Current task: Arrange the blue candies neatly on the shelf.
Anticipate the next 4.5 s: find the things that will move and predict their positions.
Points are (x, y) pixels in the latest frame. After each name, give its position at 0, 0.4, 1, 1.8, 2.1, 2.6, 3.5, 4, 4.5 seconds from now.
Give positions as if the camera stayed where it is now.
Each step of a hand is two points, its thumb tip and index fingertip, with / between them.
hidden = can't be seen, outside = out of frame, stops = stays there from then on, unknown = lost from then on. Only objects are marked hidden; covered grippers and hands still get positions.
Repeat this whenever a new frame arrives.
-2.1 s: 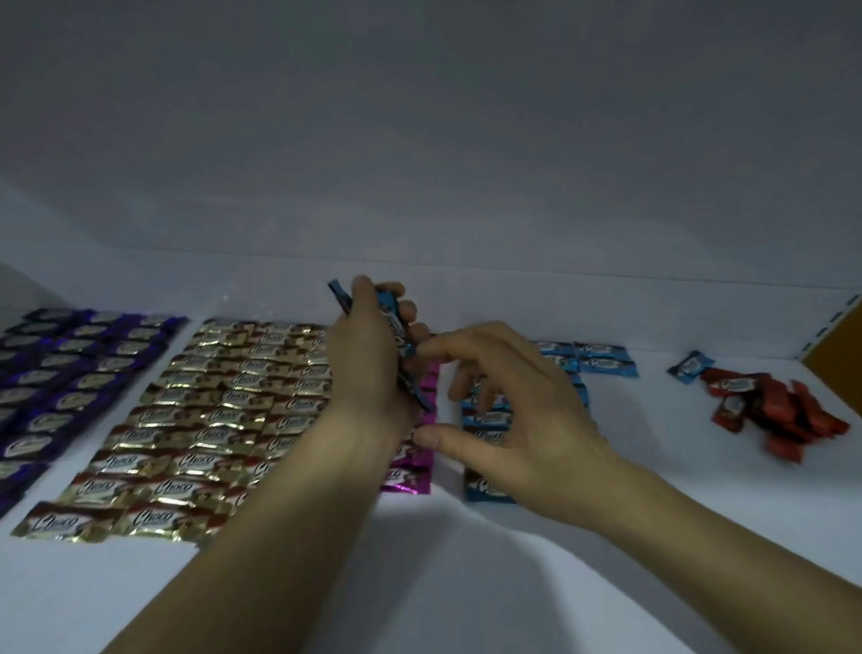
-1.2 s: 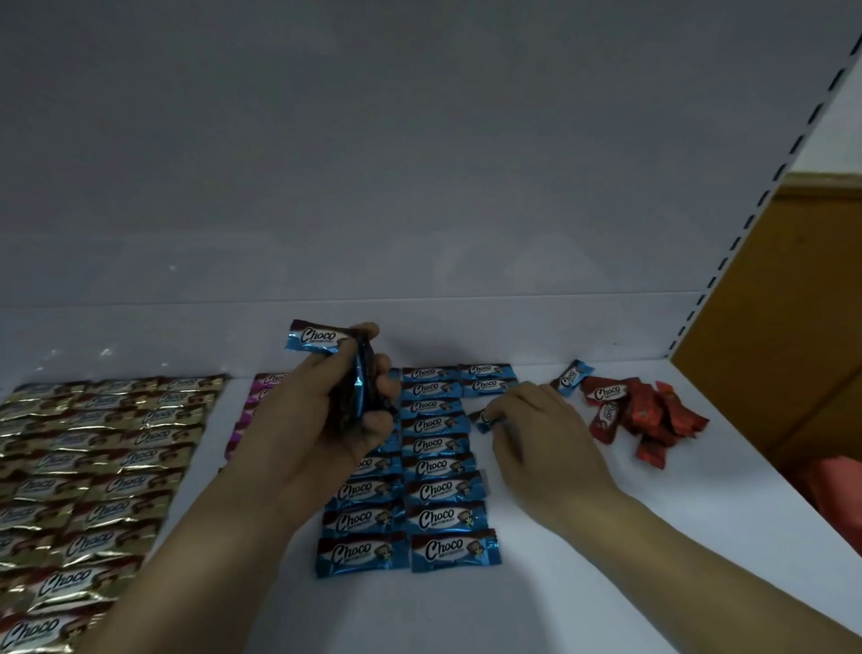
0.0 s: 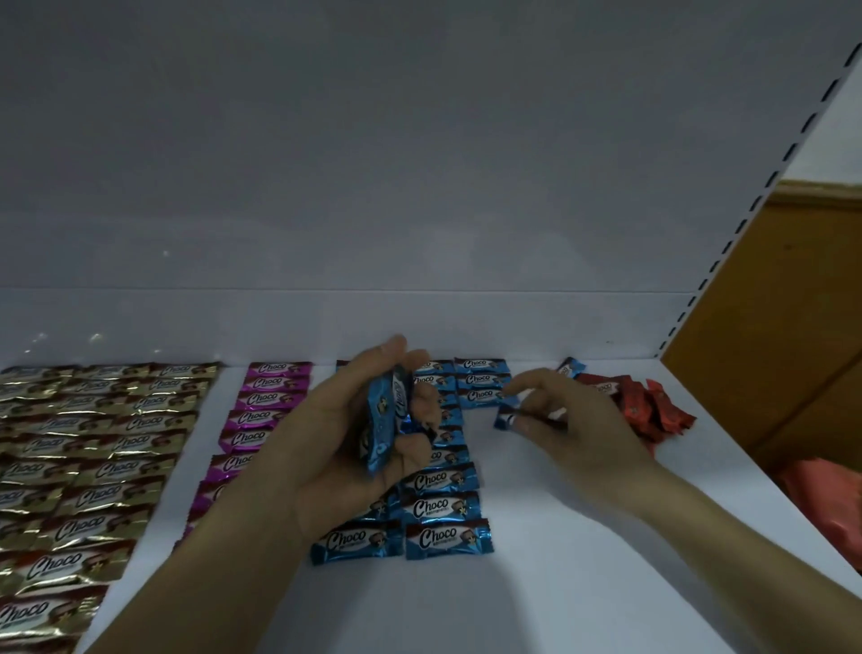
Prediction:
bunch of blue candies: hidden hidden (357, 414) (381, 404) (352, 381) (293, 370) (294, 383) (306, 346) (366, 382)
blue Choco candy: (519, 421) (510, 428) (488, 417) (495, 422) stops
blue Choco candy: hidden hidden hidden (489, 403) (547, 420) (525, 457) (510, 448) (488, 437) (491, 437)
blue Choco candy: hidden hidden hidden (296, 432) (296, 432) (296, 432) (323, 403) (358, 346) (427, 388)
right hand: (514, 417)/(503, 400) (514, 444)/(502, 429) (516, 432)/(492, 399) (520, 393)/(507, 388) (575, 403)/(547, 398) (510, 462)/(519, 453) (523, 464)/(500, 448) (524, 470)/(495, 436) (516, 442)/(496, 402)

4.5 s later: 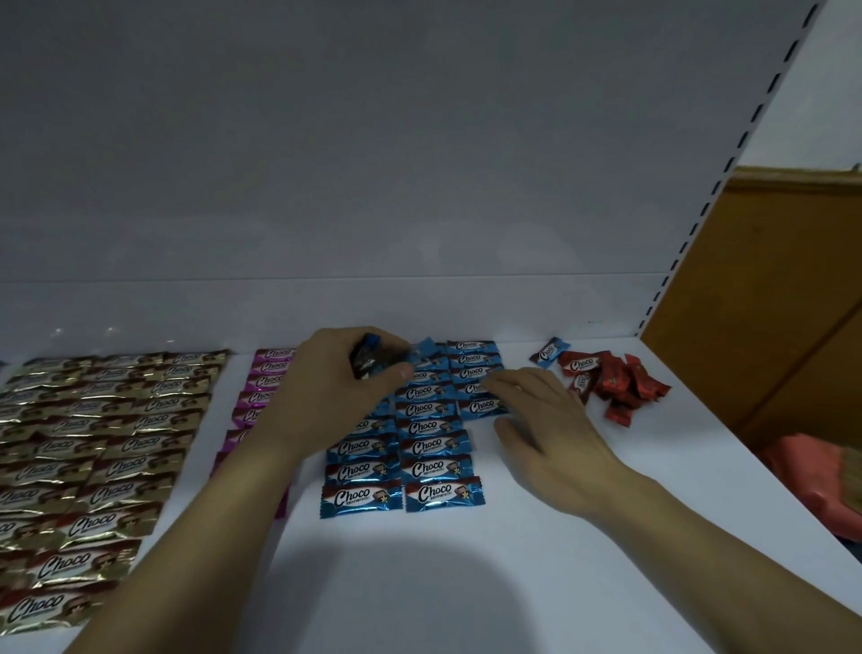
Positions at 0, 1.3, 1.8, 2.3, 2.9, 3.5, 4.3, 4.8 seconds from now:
bunch of blue candies: (365, 355) (374, 353) (381, 352) (381, 357) (409, 373) (387, 360) (384, 358) (388, 373)
blue Choco candy: (419, 352) (499, 437) (490, 425) stops
blue Choco candy: hidden (436, 362) (447, 354) (495, 382) (554, 417) (509, 453) (499, 443) (499, 443)
blue Choco candy: hidden hidden hidden hidden hidden (440, 372) (457, 363) (490, 372)
left hand: (415, 366)/(417, 348) (408, 355)/(414, 350) (420, 355)/(419, 361) (388, 336)/(415, 353) (431, 353)/(440, 362) (418, 356)/(424, 362) (420, 363)/(424, 367) (398, 348)/(427, 361)
right hand: (503, 408)/(484, 374) (537, 463)/(502, 433) (529, 440)/(498, 404) (525, 415)/(524, 405) (543, 414)/(545, 382) (510, 467)/(510, 460) (523, 434)/(510, 409) (500, 382)/(505, 375)

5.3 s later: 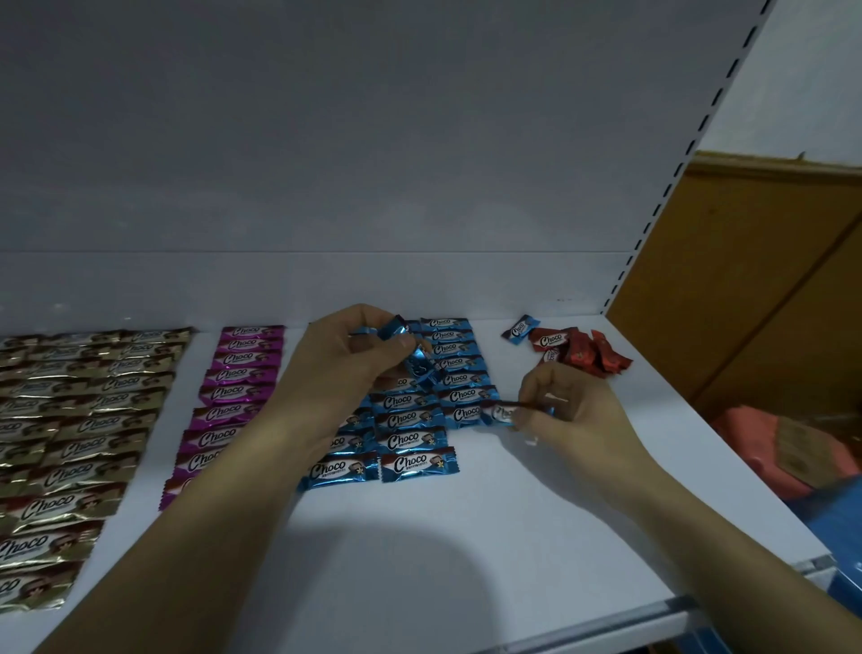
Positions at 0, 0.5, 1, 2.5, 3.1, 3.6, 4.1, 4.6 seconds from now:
blue Choco candy: (509, 414) (484, 434) stops
blue Choco candy: (520, 328) (520, 328) (520, 328) (491, 452) stops
blue Choco candy: hidden hidden hidden (407, 310) (409, 314) (430, 388) (433, 500) (429, 495)
left hand: (407, 338)/(406, 335) (393, 324)/(393, 326) (385, 330)/(391, 319) (387, 329)/(386, 317) (381, 327)/(390, 314) (413, 357)/(406, 340) (378, 349)/(377, 326) (382, 353)/(377, 330)
right hand: (514, 417)/(520, 405) (503, 451)/(485, 438) (499, 460)/(475, 442) (501, 447)/(493, 439) (493, 467)/(486, 454) (432, 403)/(438, 357) (430, 510)/(433, 503) (429, 528)/(419, 510)

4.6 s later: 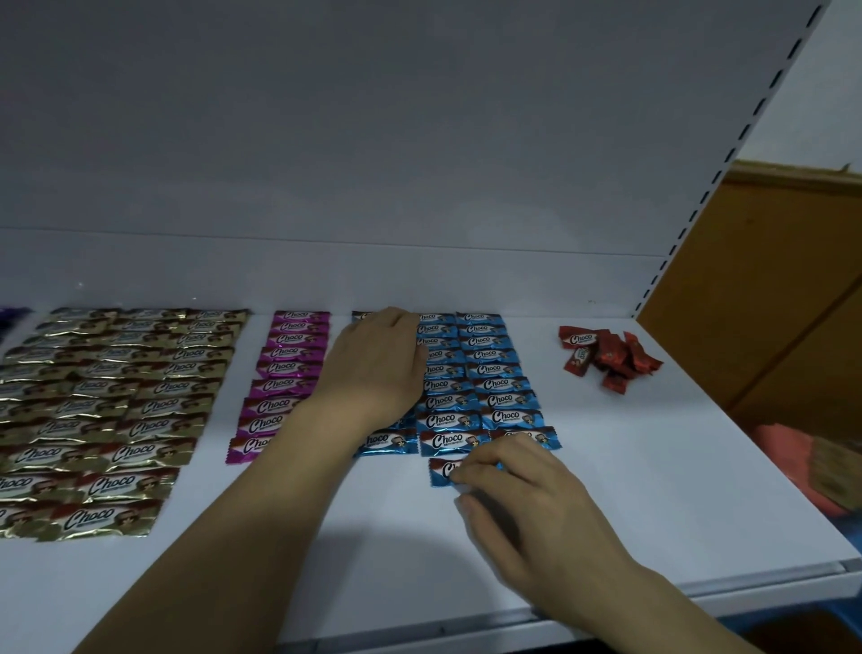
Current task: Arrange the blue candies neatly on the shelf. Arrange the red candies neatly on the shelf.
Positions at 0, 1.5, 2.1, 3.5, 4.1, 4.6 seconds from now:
bunch of red candies: (610, 355) (610, 355) (630, 355) (505, 309) (495, 303) (487, 305)
red Choco candy: hidden hidden hidden (569, 334) (573, 343) (540, 317)
red Choco candy: hidden hidden hidden (539, 289) (527, 279) (516, 279)
left hand: (423, 338)/(418, 317) (533, 358)/(538, 325) (653, 371)/(640, 351) (506, 272)/(517, 269) (492, 268)/(503, 264) (484, 272)/(496, 268)
right hand: (465, 496)/(455, 480) (646, 401)/(630, 399) (675, 420)/(671, 422) (597, 344)/(575, 342) (578, 332)/(575, 338) (560, 332)/(539, 315)

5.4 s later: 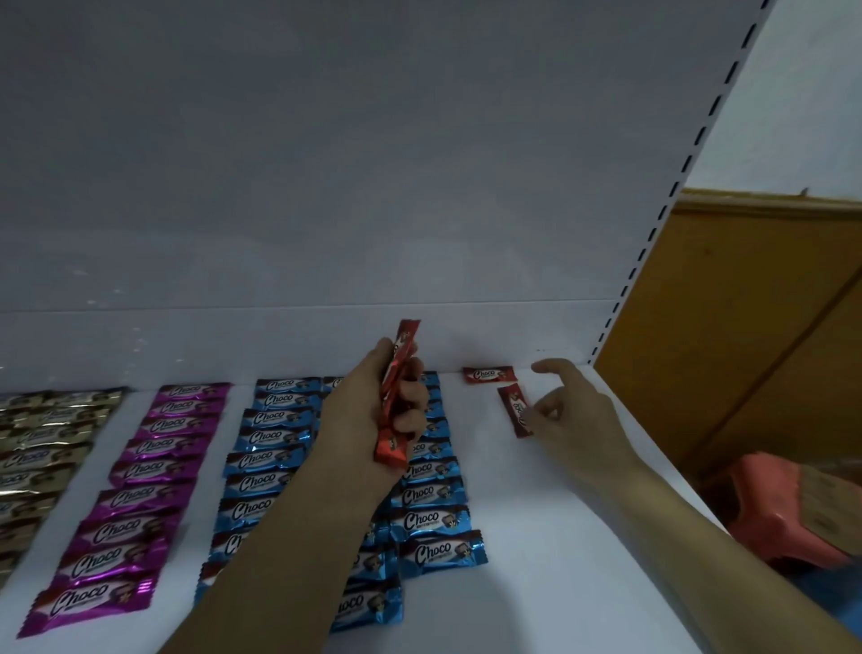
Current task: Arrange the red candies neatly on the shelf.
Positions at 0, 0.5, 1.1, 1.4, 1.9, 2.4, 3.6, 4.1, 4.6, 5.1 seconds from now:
bunch of red candies: (396, 391) (395, 396) (418, 406) (446, 389) (416, 353) (418, 366) (406, 410) (411, 396) (414, 414) (407, 421)
red Choco candy: (516, 410) (506, 408) (486, 390) (489, 390) stops
red Choco candy: hidden hidden hidden (478, 411) (507, 421) (495, 411) stops
red Choco candy: hidden hidden hidden hidden hidden hidden hidden (428, 342) (456, 365) (518, 405)
left hand: (396, 343)/(422, 354) (391, 355)/(435, 362) (428, 368)/(456, 354) (483, 388)/(454, 330) (449, 362)/(403, 307) (424, 351)/(443, 355) (421, 361)/(448, 370) (428, 355)/(438, 351) (429, 369)/(444, 355) (424, 364)/(443, 366)
right hand: (518, 406)/(527, 368) (524, 424)/(495, 412) (508, 405)/(488, 371) (488, 403)/(483, 388) (528, 409)/(521, 399) (521, 429)/(497, 403) (549, 432)/(514, 429) (509, 438)/(494, 432) (509, 425)/(496, 413) (523, 407)/(522, 401)

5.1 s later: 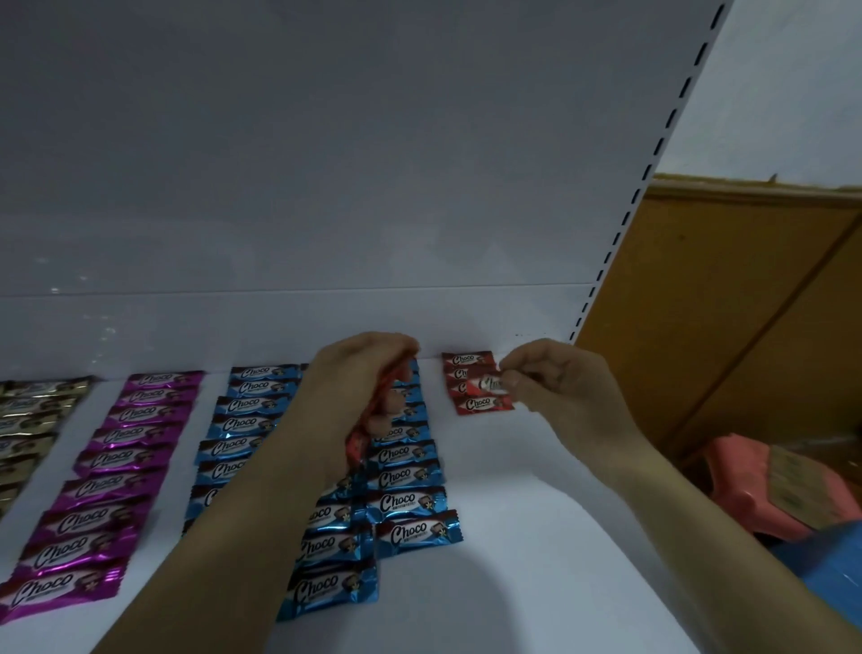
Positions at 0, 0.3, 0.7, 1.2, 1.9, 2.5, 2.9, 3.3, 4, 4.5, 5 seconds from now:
bunch of red candies: (380, 402) (391, 381) (395, 366) (391, 391) (401, 393) (388, 399) (385, 402) (397, 401) (386, 405) (423, 389) (397, 419)
red Choco candy: (493, 386) (489, 432) (483, 421) stops
red Choco candy: hidden hidden (404, 318) (418, 333) (500, 456) (503, 479) (502, 468) (496, 456) (490, 441) (499, 445) (499, 445)
red Choco candy: hidden hidden hidden hidden hidden (412, 327) (406, 334) (428, 334) (463, 368) (495, 409) (513, 481)
left hand: (398, 346)/(418, 348) (410, 344)/(423, 343) (407, 333)/(423, 333) (413, 347)/(422, 349) (422, 359)/(439, 343) (415, 340)/(429, 336) (409, 333)/(417, 348) (417, 360)/(436, 352) (441, 376)/(445, 359) (479, 401)/(465, 391) (415, 377)/(432, 348)
right hand: (498, 388)/(497, 381) (503, 413)/(501, 405) (496, 444)/(480, 424) (495, 437)/(482, 417) (535, 469)/(509, 465) (527, 468)/(507, 468) (521, 485)/(508, 478) (523, 488)/(494, 465) (518, 468)/(494, 424) (494, 430)/(501, 384) (538, 476)/(518, 465)

